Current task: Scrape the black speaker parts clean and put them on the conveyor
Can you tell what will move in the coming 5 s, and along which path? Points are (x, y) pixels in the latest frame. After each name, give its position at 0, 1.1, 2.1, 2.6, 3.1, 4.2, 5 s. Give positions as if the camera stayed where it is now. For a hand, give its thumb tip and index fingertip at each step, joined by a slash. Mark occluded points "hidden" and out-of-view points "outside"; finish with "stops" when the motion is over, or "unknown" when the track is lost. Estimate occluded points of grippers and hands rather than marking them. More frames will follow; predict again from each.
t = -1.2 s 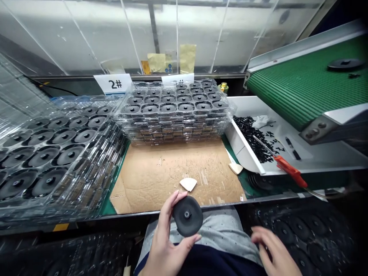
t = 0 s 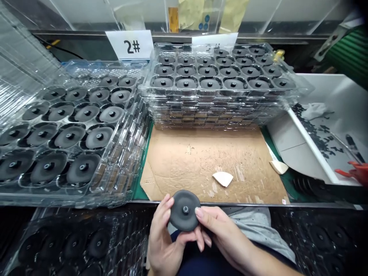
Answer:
black round speaker part: (185, 210) (187, 203) (244, 210) (233, 209) (224, 209) (222, 206) hidden
white wedge-shaped scraping pad: (223, 179) (223, 176) (235, 228) (237, 195) (209, 178) (228, 209) (245, 232)
left hand: (189, 235)/(167, 213) (178, 210)/(183, 189) (252, 216)/(232, 185) unknown
right hand: (194, 208)/(196, 237) (220, 190)/(214, 184) (274, 233)/(260, 217) (284, 231)/(263, 214) (237, 185)/(221, 178) (257, 212)/(236, 200) (344, 263)/(305, 255)

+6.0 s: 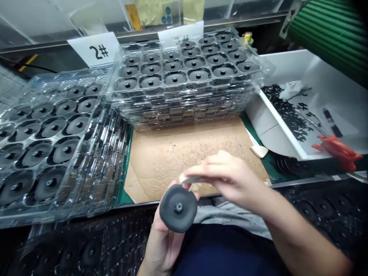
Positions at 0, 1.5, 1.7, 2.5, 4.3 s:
black round speaker part: (178, 208) hidden (192, 222) (198, 209) (177, 229)
white wedge-shaped scraping pad: (190, 178) (170, 198) (184, 181) (207, 195) (174, 188)
right hand: (198, 186)/(181, 186) (170, 236)/(156, 217) (203, 192)/(185, 188) (220, 195)/(198, 196) (183, 186)/(166, 182)

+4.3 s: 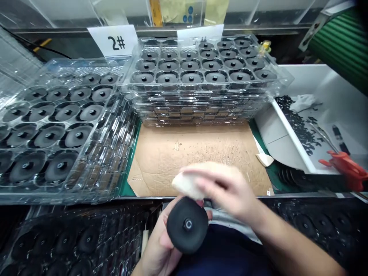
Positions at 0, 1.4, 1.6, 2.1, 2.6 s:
black round speaker part: (187, 225) (205, 230) (213, 233) (222, 213) (196, 191)
white wedge-shaped scraping pad: (186, 185) (195, 173) stops
left hand: (170, 237)/(188, 199) (217, 261)/(191, 187) (230, 271)/(193, 183) (236, 244)/(205, 174) (189, 189)/(188, 197)
right hand: (198, 184)/(181, 178) (218, 240)/(209, 223) (228, 249)/(232, 242) (244, 217)/(235, 214) (212, 170)/(210, 188)

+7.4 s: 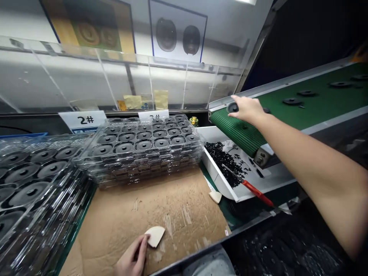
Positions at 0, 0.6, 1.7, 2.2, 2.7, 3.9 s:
black round speaker part: (233, 108) outside hidden hidden outside (120, 210)
white wedge-shaped scraping pad: (155, 235) (155, 235) (155, 235) (155, 235) (155, 235) (149, 252)
left hand: (149, 245)/(147, 238) outside (152, 183)/(154, 182) unknown
right hand: (229, 115)/(232, 97) outside/(177, 275) unknown

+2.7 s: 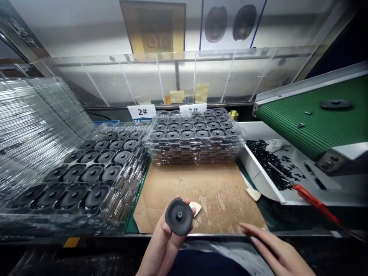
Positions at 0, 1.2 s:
black round speaker part: (179, 217) (172, 180)
white wedge-shaped scraping pad: (195, 208) (188, 219)
left hand: (167, 224)/(177, 201) (166, 180)/(170, 177)
right hand: (248, 240)/(241, 226) (190, 214)/(184, 209)

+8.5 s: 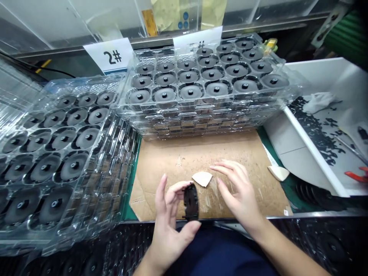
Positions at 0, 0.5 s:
black round speaker part: (191, 202) (193, 213)
left hand: (191, 220)/(165, 178) (201, 227)/(164, 189)
right hand: (219, 179)/(210, 169) (212, 215)/(205, 204)

